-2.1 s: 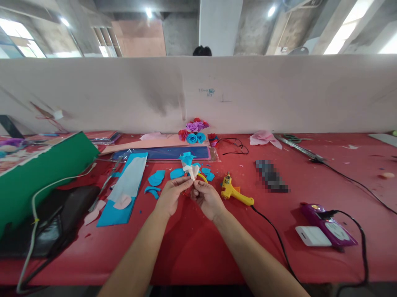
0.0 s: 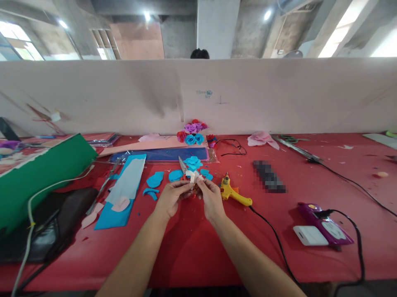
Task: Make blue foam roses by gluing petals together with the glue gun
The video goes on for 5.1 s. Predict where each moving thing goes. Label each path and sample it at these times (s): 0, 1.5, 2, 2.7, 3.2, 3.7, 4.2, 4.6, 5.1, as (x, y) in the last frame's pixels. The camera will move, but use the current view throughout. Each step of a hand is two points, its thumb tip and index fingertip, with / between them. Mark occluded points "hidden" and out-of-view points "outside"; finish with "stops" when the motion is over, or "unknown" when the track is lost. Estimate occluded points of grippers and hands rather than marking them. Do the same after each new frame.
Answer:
yellow hot glue gun: (233, 193) (240, 184) (225, 191) (223, 190) (223, 192) (231, 190) (235, 197) stops
right hand: (199, 178)/(196, 184) (235, 189)/(237, 186) (217, 197)/(216, 205) (215, 197)/(222, 211) (214, 199)/(223, 214) (225, 196)/(230, 196) (213, 189)/(206, 185) (197, 186)/(195, 183) (196, 185)/(194, 182)

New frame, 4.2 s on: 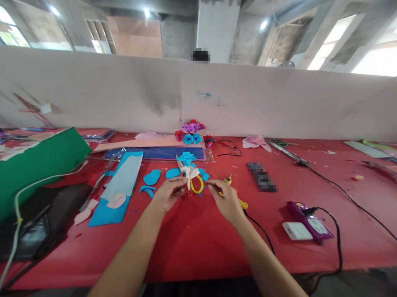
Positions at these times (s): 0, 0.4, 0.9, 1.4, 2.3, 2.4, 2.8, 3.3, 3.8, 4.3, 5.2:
blue foam rose with pale base: (188, 164) (195, 170) (195, 169) (197, 169) (209, 173) (200, 168) (189, 164) (187, 165) (186, 165) (185, 167) (183, 168)
left hand: (189, 180)/(188, 180) (192, 184)/(192, 183) (194, 184)/(194, 185) (197, 183)/(197, 184) (198, 187)/(203, 187) (197, 184)/(201, 185) (193, 180)/(194, 180) (192, 178)/(194, 181) (192, 178)/(190, 179) (192, 179)/(192, 177) (192, 181)/(190, 182)
right hand: (212, 187)/(205, 183) (197, 183)/(195, 181) (196, 183)/(194, 180) (198, 181)/(196, 177) (198, 179)/(203, 174) (197, 180)/(203, 172) (196, 182)/(194, 176) (195, 182)/(192, 176) (196, 182)/(195, 179) (195, 181)/(193, 180) (194, 184)/(192, 187)

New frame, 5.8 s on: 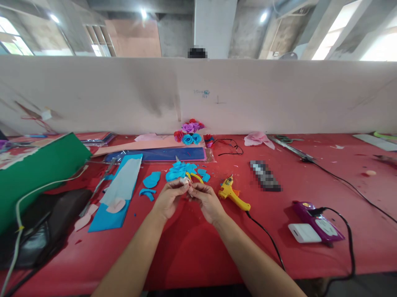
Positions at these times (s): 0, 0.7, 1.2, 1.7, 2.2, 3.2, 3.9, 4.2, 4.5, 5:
blue foam rose with pale base: (180, 172) (177, 173) (187, 169) (182, 173) (177, 175) stops
right hand: (189, 188)/(188, 191) (186, 190)/(184, 189) (192, 186)/(192, 187) (189, 188)/(188, 195) (188, 187)/(186, 192) (188, 188)/(186, 192) (190, 186)/(185, 191) (189, 187)/(182, 183) (191, 186)/(185, 186) (189, 187)/(184, 181)

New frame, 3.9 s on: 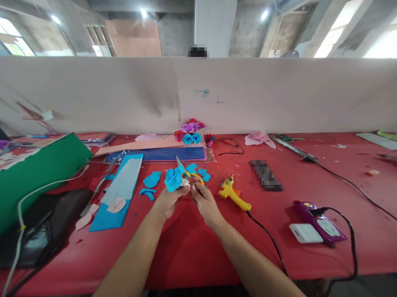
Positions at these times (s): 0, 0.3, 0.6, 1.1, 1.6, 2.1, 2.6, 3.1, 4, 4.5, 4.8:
blue foam rose with pale base: (175, 179) (175, 176) (178, 177) (176, 176) (176, 174) (176, 174) (175, 175) (187, 169) (183, 168) (183, 169) (186, 168)
right hand: (190, 185)/(185, 190) (189, 187)/(182, 183) (191, 186)/(185, 186) (189, 187)/(184, 181) (189, 187)/(184, 183) (189, 187)/(184, 183) (189, 187)/(183, 182) (193, 183)/(190, 190) (189, 187)/(187, 183) (188, 188)/(185, 187) (189, 188)/(187, 189)

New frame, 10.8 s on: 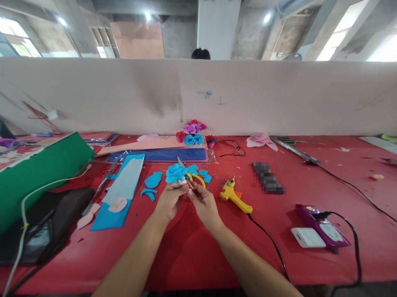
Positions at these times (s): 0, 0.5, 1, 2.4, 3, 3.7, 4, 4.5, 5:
blue foam rose with pale base: (177, 175) (178, 178) (178, 174) (189, 173) (193, 183) (199, 192) (198, 193) (198, 193) (200, 187)
left hand: (191, 185)/(191, 187) (192, 187)/(193, 187) (192, 184)/(195, 182) (189, 181)/(193, 179) (194, 188)/(194, 196) (194, 190)/(200, 187) stops
right hand: (188, 190)/(184, 185) (191, 190)/(184, 184) (191, 187)/(187, 186) (190, 189)/(189, 182) (194, 191)/(193, 189) (199, 194)/(197, 199) (198, 193)/(196, 199) (198, 194)/(197, 199) (198, 192)/(196, 190)

